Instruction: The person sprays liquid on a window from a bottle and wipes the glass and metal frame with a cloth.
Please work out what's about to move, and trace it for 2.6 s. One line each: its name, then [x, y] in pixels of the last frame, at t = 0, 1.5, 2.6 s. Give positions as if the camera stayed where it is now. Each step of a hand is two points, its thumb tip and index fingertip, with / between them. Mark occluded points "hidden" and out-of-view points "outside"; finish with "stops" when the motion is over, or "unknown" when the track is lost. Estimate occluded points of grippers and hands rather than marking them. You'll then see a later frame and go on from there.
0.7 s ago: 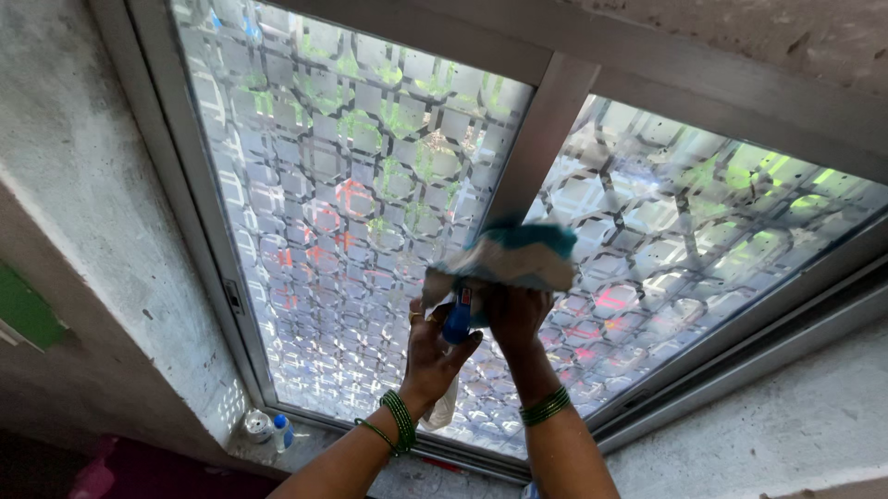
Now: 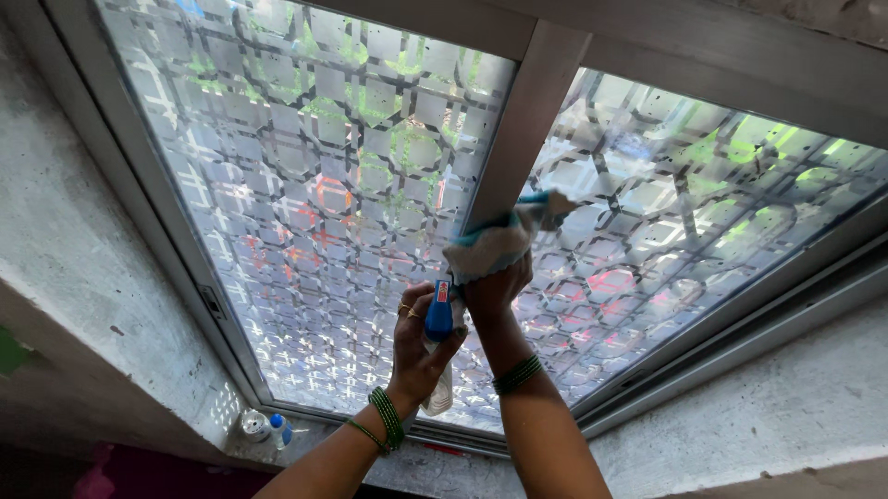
clear spray bottle with blue nozzle: [438, 340] [556, 320] [608, 359]
teal and white cloth: [499, 241] [633, 151] [754, 271]
left hand: [464, 330]/[449, 297] [590, 318]/[583, 277] [646, 357]/[637, 324]
right hand: [451, 248]/[496, 233] [587, 157]/[622, 117] [686, 252]/[772, 253]

